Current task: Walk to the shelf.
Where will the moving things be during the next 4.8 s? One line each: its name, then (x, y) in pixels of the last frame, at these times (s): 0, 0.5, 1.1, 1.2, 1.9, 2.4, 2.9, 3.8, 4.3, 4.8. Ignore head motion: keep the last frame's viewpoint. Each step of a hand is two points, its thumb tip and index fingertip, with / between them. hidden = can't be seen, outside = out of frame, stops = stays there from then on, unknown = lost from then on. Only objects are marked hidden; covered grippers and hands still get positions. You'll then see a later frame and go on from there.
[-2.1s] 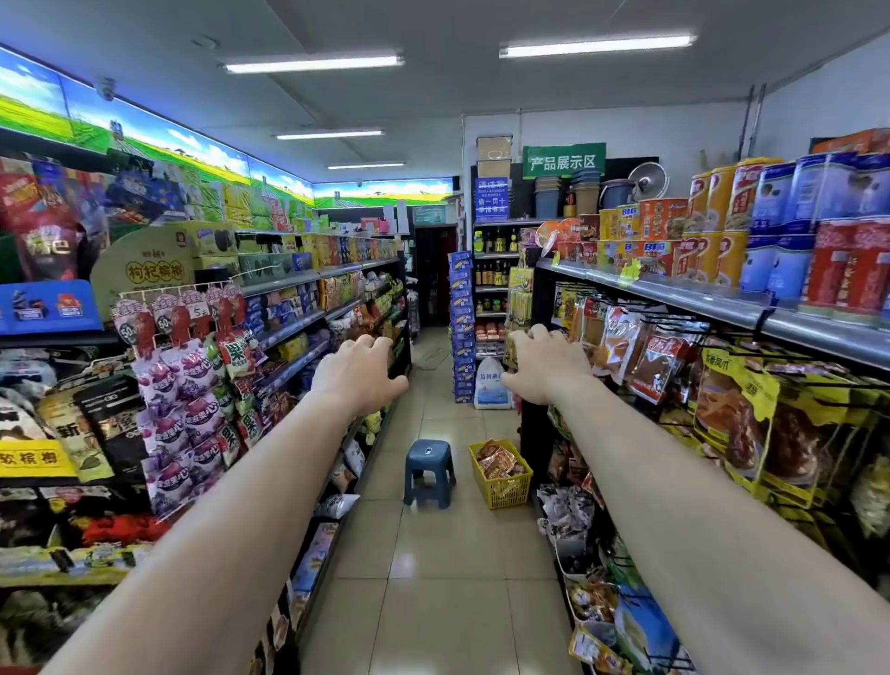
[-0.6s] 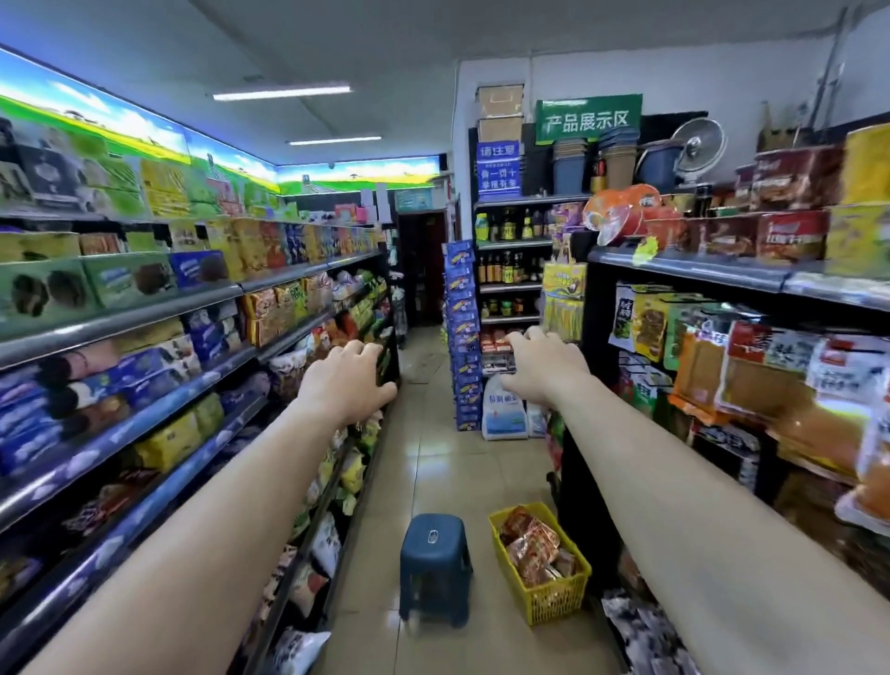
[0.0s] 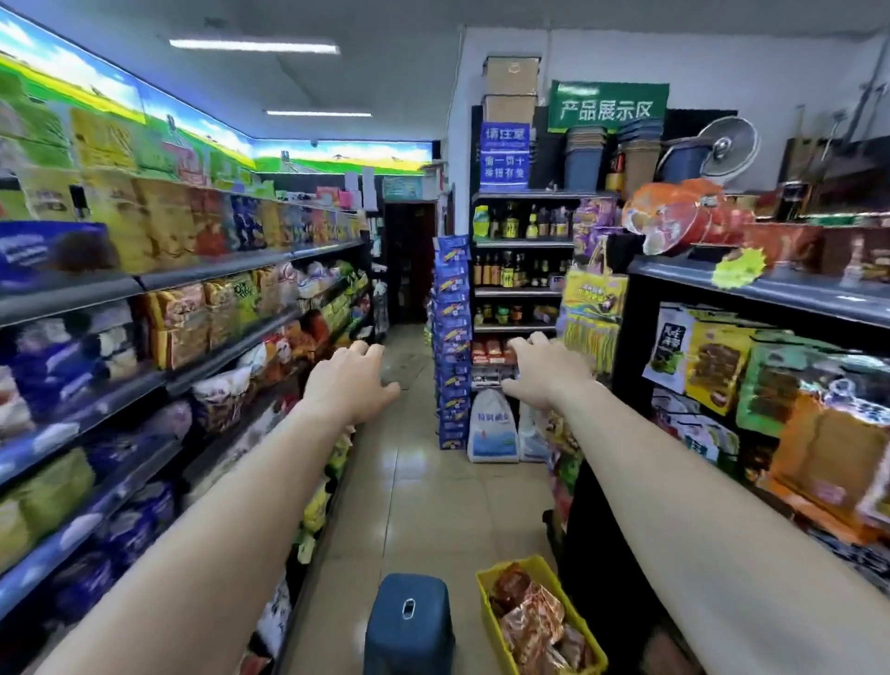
left hand: (397, 381)/(379, 351) (409, 339)/(399, 319) (396, 309)/(389, 296) (389, 306)/(382, 293) (386, 292)/(383, 283) (441, 282)/(436, 274) (460, 283)/(461, 275) (514, 296)/(528, 286) (566, 339)/(582, 330) (616, 432)/(631, 422)
right hand: (501, 382)/(512, 350) (466, 343)/(473, 323) (436, 309)/(441, 297) (428, 307)/(434, 296) (418, 291)/(426, 280) (467, 282)/(473, 272) (487, 282)/(496, 274) (526, 299)/(545, 290) (582, 348)/(606, 337) (638, 441)/(666, 439)

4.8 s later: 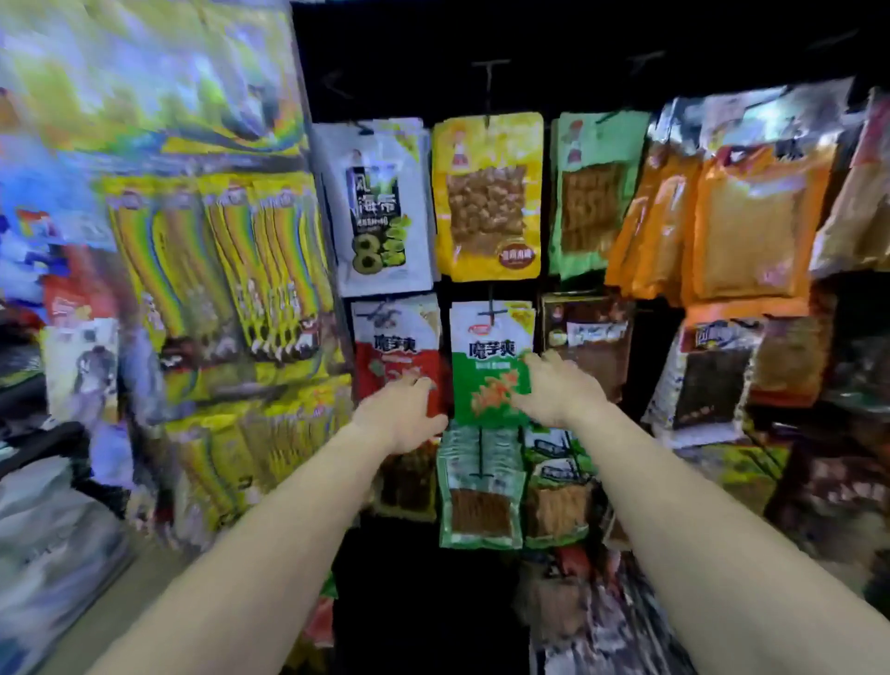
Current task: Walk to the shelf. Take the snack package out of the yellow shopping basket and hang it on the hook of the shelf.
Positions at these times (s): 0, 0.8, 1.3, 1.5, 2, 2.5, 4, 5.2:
orange snack packet: hidden outside outside outside outside outside outside (420, 607)
left hand: (447, 416)/(430, 381) outside/(398, 642) outside outside outside outside outside (418, 641)/(422, 628)
right hand: (509, 396)/(526, 361) (449, 660)/(463, 608) outside outside outside outside outside (432, 589)/(434, 583)

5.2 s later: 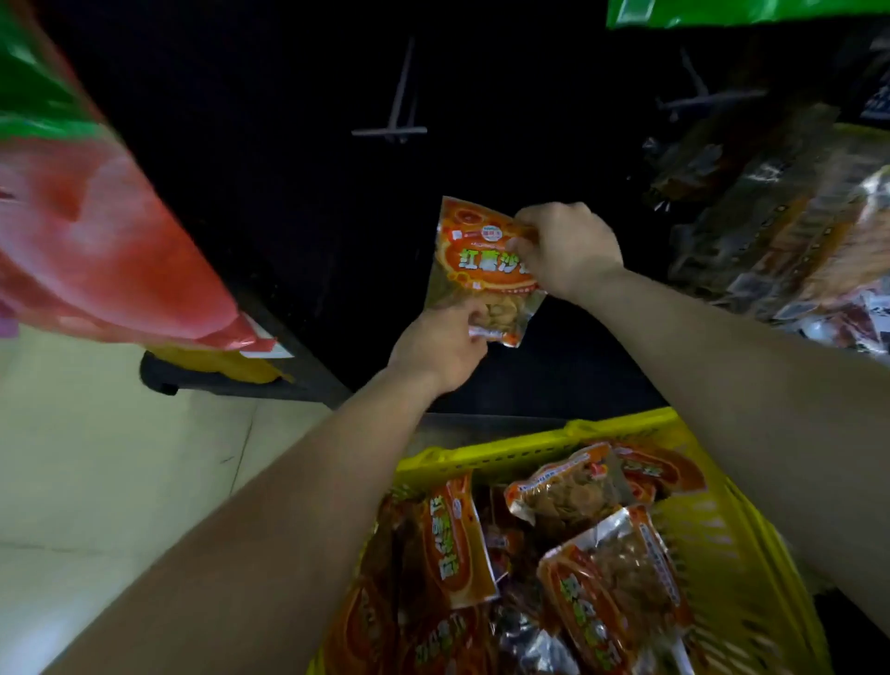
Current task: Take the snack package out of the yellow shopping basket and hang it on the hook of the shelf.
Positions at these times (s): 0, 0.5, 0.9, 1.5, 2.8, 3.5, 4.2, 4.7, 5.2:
orange snack packet: (484, 271) (443, 221) (449, 199) stops
orange snack packet: (615, 592) (615, 592) (615, 592) (615, 592) (579, 602) (693, 566) (647, 473) (609, 469) (573, 474)
orange snack packet: (448, 546) (448, 546) (448, 546) (448, 546) (445, 544) (512, 496) (521, 414) (505, 394) (545, 408)
left hand: (482, 334)/(487, 312) (452, 280)/(452, 239) (473, 269)/(463, 222) (464, 334)/(442, 278) (437, 550)/(452, 543) (502, 498)/(570, 523) (539, 377)/(590, 380) (564, 439)/(565, 400) (573, 443)/(592, 441)
right hand: (509, 237)/(509, 227) (459, 188)/(455, 166) (524, 219)/(540, 167) (572, 325)/(577, 282) (560, 605)/(571, 584) (759, 531)/(742, 539) (641, 384)/(663, 398) (645, 393)/(646, 412) (652, 395)/(646, 420)

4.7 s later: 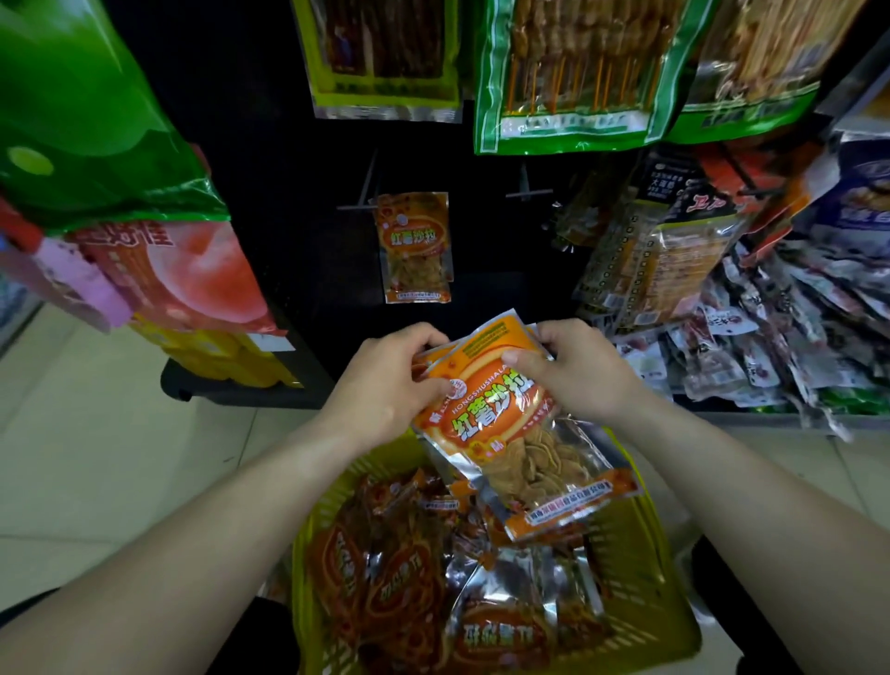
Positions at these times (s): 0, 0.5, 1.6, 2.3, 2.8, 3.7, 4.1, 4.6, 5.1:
orange snack packet: (515, 425) (490, 429) (471, 434) (466, 333) (430, 288) (416, 273) (415, 275) stops
orange snack packet: (434, 365) (455, 369) hidden hidden hidden (409, 220) stops
left hand: (461, 381)/(456, 354) (465, 383)/(469, 374) (458, 378)/(468, 381) (374, 380)/(374, 373) (428, 327)/(421, 296) (426, 313)/(409, 276) (423, 316)/(408, 281) (423, 406)/(410, 360) (449, 518)/(435, 477)
right hand: (503, 351)/(509, 366) (504, 350)/(504, 367) (480, 407)/(497, 407) (462, 284)/(457, 267) (424, 251)/(426, 234) (450, 301)/(451, 278) (439, 317)/(440, 287) (501, 392)/(503, 351) (557, 506)/(559, 466)

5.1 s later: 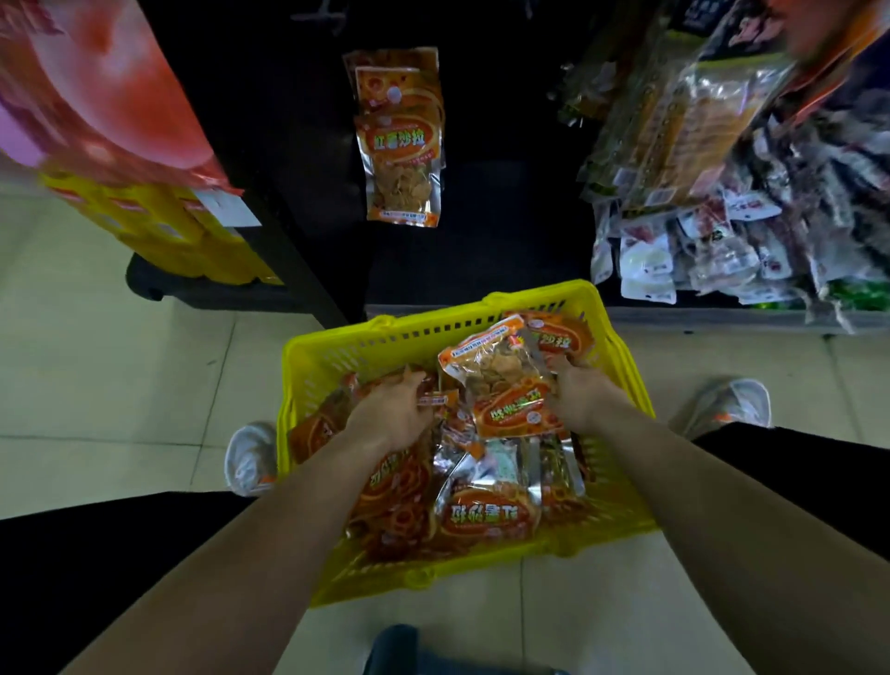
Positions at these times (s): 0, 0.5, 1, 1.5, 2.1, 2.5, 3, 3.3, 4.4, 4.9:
orange snack packet: (501, 379) (479, 389) (491, 395) (502, 400) (427, 408) (427, 405) (385, 356) (417, 349) (440, 346) hidden
orange snack packet: (553, 338) (553, 338) (553, 338) (553, 338) (553, 338) (494, 368) (551, 383) (585, 506) (500, 297) (490, 299)
left hand: (437, 409)/(423, 371) (463, 408)/(453, 367) (477, 373)/(483, 345) (451, 393)/(446, 387) (398, 344)/(391, 342) (394, 334)/(390, 335) (366, 299)/(371, 298) (388, 274)/(395, 294) (454, 262)/(462, 243) (445, 240)/(452, 239)
right hand: (547, 397)/(551, 361) (515, 382)/(524, 390) (518, 356)/(513, 359) (530, 365)/(528, 362) (538, 380)/(532, 345) (535, 361)/(523, 340) (540, 296)/(542, 310) (546, 329)/(548, 335) (495, 244)/(511, 246) (513, 251)/(514, 259)

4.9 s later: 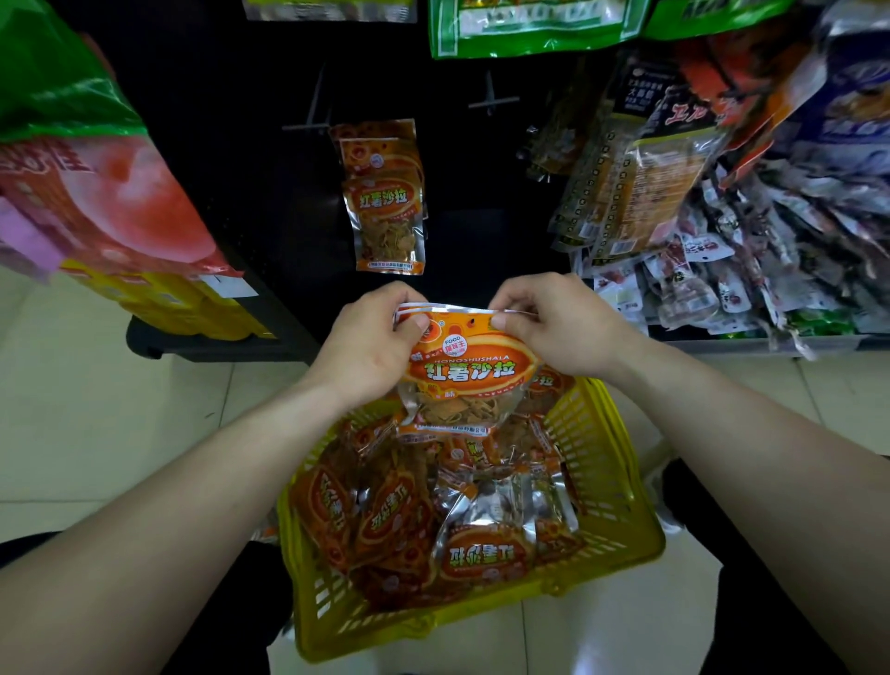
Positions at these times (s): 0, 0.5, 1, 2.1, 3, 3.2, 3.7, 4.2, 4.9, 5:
orange snack packet: (466, 373) (462, 375) (449, 370) (386, 244) stops
orange snack packet: hidden hidden hidden (493, 440) (493, 440) (493, 440) (493, 440) (493, 440) (471, 449) (465, 454)
orange snack packet: (389, 508) (389, 508) (389, 508) (389, 508) (389, 508) (389, 508) (389, 508) (389, 508) (415, 490) (412, 490)
left hand: (426, 309)/(433, 308) (433, 306)/(439, 309) (425, 303)/(432, 303) (399, 292)/(393, 251) (397, 294)/(386, 248) (391, 302)/(385, 260) (395, 420)/(389, 380) (398, 474)/(399, 423) (417, 436)/(404, 435) (418, 437)/(407, 435)
right hand: (488, 316)/(489, 324) (491, 317)/(490, 324) (457, 329)/(471, 334) (378, 209)/(377, 195) (437, 270)/(445, 258) (449, 278)/(457, 267) (499, 389)/(507, 383) (433, 470)/(450, 481) (483, 435)/(493, 417) (482, 469)/(483, 431)

